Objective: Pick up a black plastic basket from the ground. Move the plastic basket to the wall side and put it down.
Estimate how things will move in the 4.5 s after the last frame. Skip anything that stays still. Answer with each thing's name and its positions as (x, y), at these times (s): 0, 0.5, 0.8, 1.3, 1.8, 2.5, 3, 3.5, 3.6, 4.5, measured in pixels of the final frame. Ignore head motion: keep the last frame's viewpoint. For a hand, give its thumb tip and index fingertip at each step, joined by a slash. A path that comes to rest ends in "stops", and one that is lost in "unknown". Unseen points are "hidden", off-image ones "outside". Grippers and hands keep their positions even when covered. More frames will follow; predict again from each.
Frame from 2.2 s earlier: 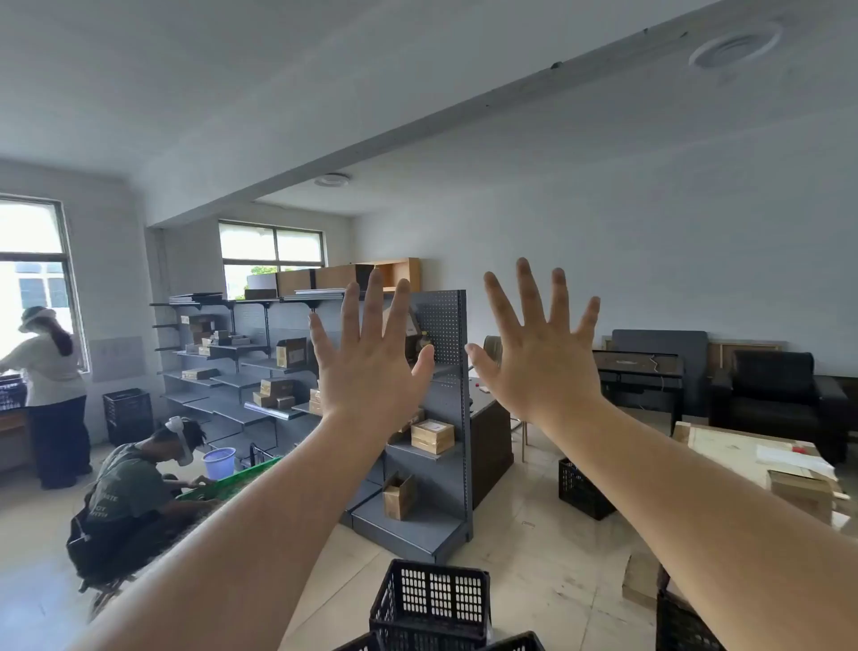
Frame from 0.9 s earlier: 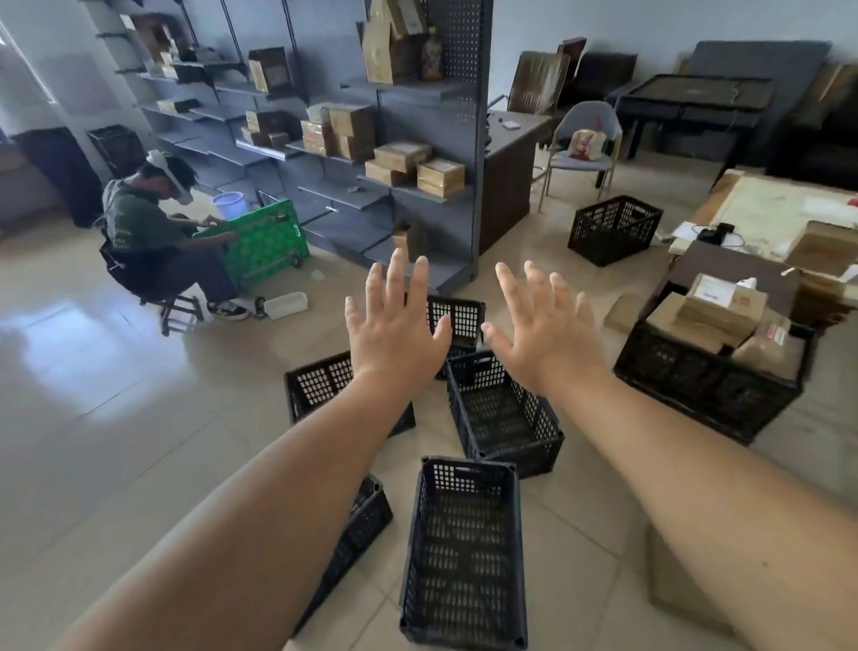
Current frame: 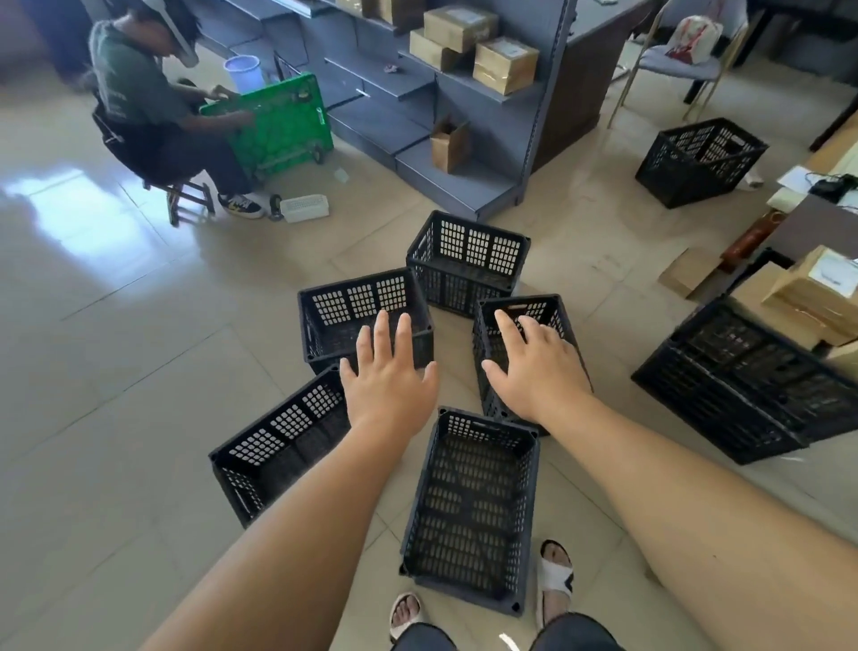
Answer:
black plastic basket: (472, 507) (472, 507) (472, 507) (472, 507) (472, 507) (468, 501) (471, 507) (478, 538) (481, 552) outside
left hand: (432, 358)/(400, 311) (466, 383)/(421, 360) (466, 444)/(417, 433) (481, 526)/(434, 535) (479, 551)/(457, 576) (460, 580)/(457, 593) (455, 596)/(459, 591) outside outside outside
right hand: (487, 354)/(504, 307) (507, 370)/(502, 331) (508, 401)/(499, 366) (514, 433)/(504, 403) (494, 425)/(488, 406) (475, 426)/(476, 413) (484, 430)/(483, 429) (467, 427)/(472, 429) (464, 433)/(469, 433) (274, 646)/outside

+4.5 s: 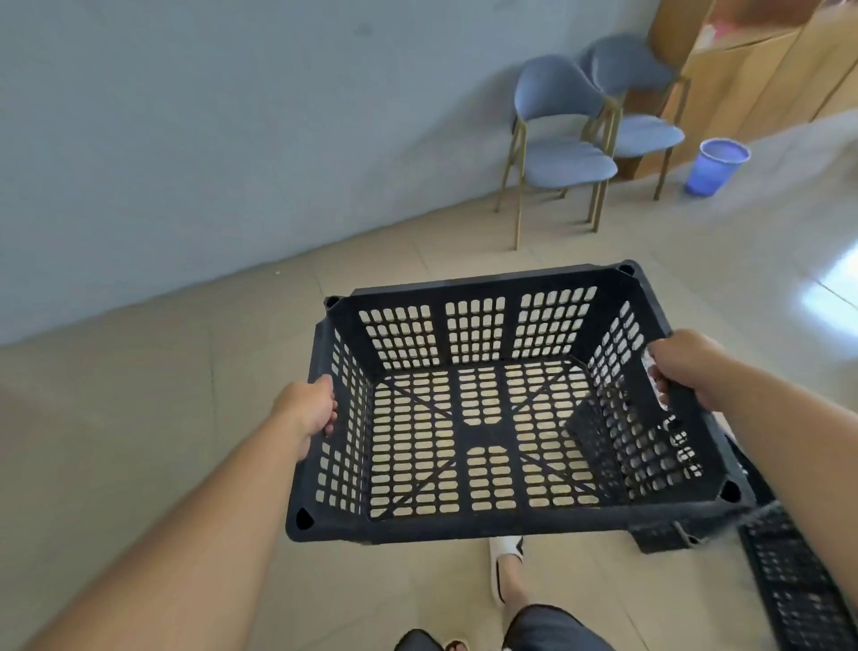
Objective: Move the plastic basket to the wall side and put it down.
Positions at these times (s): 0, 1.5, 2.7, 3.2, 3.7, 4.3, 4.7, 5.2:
black plastic basket: (493, 413) (341, 163) (335, 139) (347, 193) (355, 225) stops
left hand: (324, 384)/(334, 406) (246, 166)/(255, 178) (271, 148)/(275, 160) (294, 203)/(297, 213) (306, 233)/(309, 240) (307, 234)/(310, 242) (317, 218)/(307, 220) (332, 147)/(325, 150)
right hand: (663, 365)/(656, 375) (415, 134)/(413, 140) (377, 114)/(381, 120) (383, 172)/(388, 176) (388, 210)/(395, 212) (388, 210)/(395, 211) (386, 197)/(394, 193) (373, 143)/(380, 140)

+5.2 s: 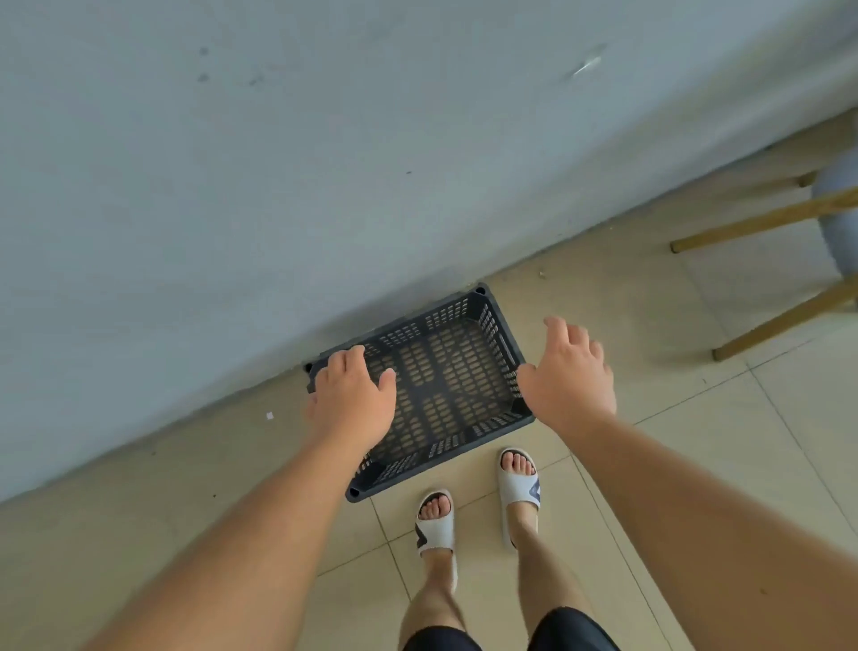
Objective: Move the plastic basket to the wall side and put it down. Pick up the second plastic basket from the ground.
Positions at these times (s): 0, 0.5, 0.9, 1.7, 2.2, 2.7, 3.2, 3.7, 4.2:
left hand: (385, 363)/(357, 343) (544, 495)/(508, 397) outside unknown
right hand: (535, 367)/(547, 323) (665, 582)/(731, 480) outside unknown

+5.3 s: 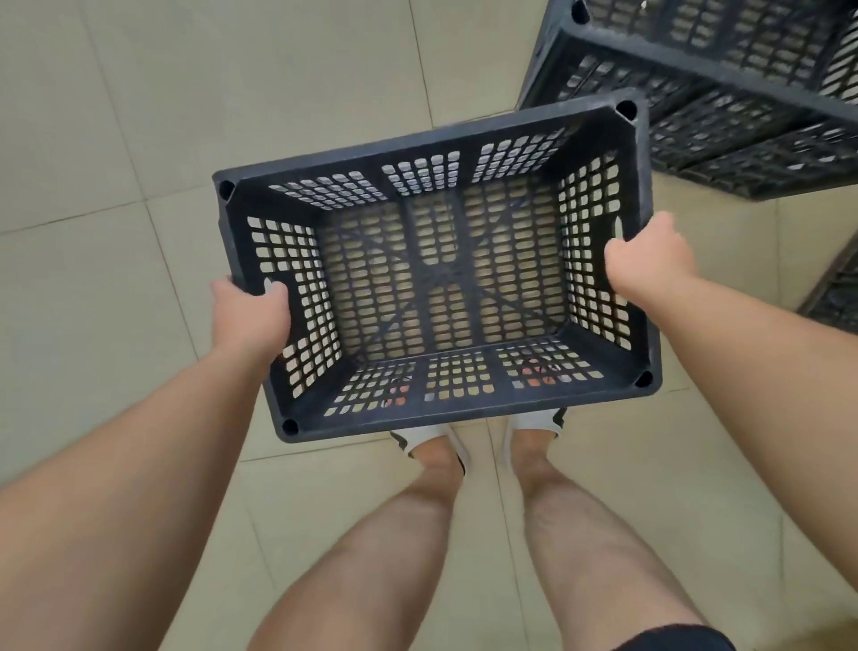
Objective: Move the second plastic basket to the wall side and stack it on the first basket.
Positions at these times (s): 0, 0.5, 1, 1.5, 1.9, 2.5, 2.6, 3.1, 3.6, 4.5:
black plastic basket: (442, 273) (446, 273) (454, 315) hidden hidden hidden hidden hidden hidden outside
left hand: (273, 284)/(252, 283) (265, 296)/(267, 299) (45, 341)/(75, 366) unknown
right hand: (627, 242)/(649, 236) (641, 231)/(637, 236) outside unknown

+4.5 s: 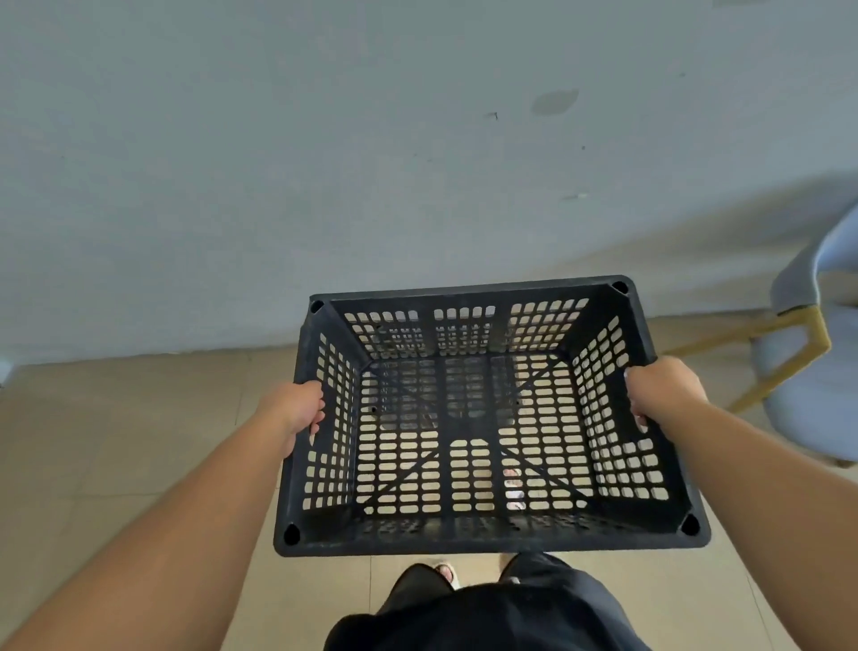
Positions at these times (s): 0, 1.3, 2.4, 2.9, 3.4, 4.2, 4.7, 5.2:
black plastic basket: (480, 419) (441, 344) (443, 348) (442, 354) (445, 347) (444, 357) stops
left hand: (314, 390)/(321, 401) (346, 309)/(346, 318) (354, 327)/(358, 330) (353, 328)/(352, 335) (355, 324)/(355, 329) (396, 304)/(393, 283) (463, 257)/(466, 233) (540, 269)/(562, 241)
right hand: (636, 379)/(637, 391) (525, 293)/(530, 299) (520, 317)/(528, 320) (520, 323)/(521, 332) (522, 315)/(530, 320) (513, 301)/(531, 295) (525, 278)/(546, 267) (587, 323)/(633, 321)

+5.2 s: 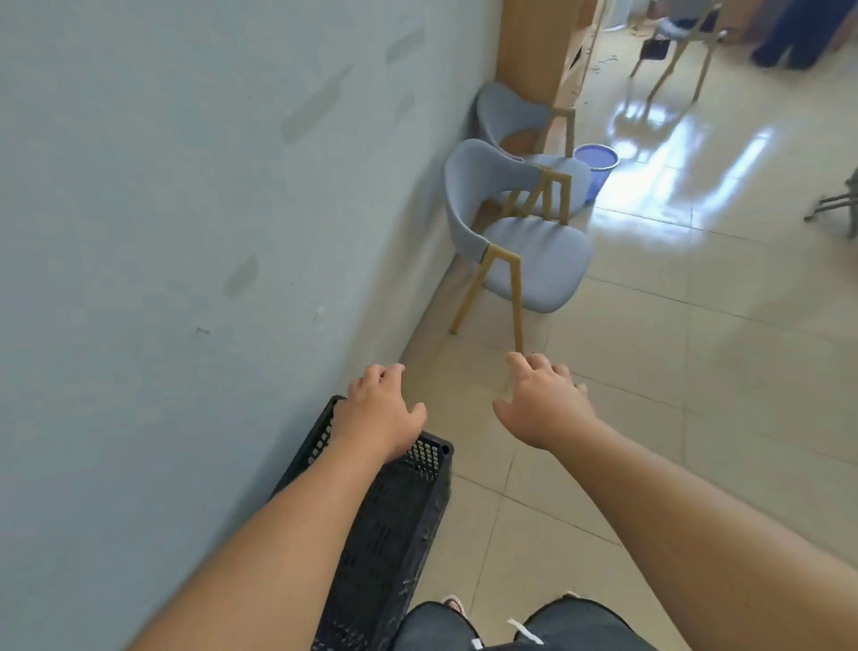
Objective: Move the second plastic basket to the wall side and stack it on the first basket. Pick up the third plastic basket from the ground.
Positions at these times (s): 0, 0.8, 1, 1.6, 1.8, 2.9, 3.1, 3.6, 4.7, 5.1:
left hand: (420, 399)/(399, 363) outside outside outside outside outside outside outside outside outside
right hand: (498, 396)/(508, 361) outside outside outside outside outside outside outside outside outside

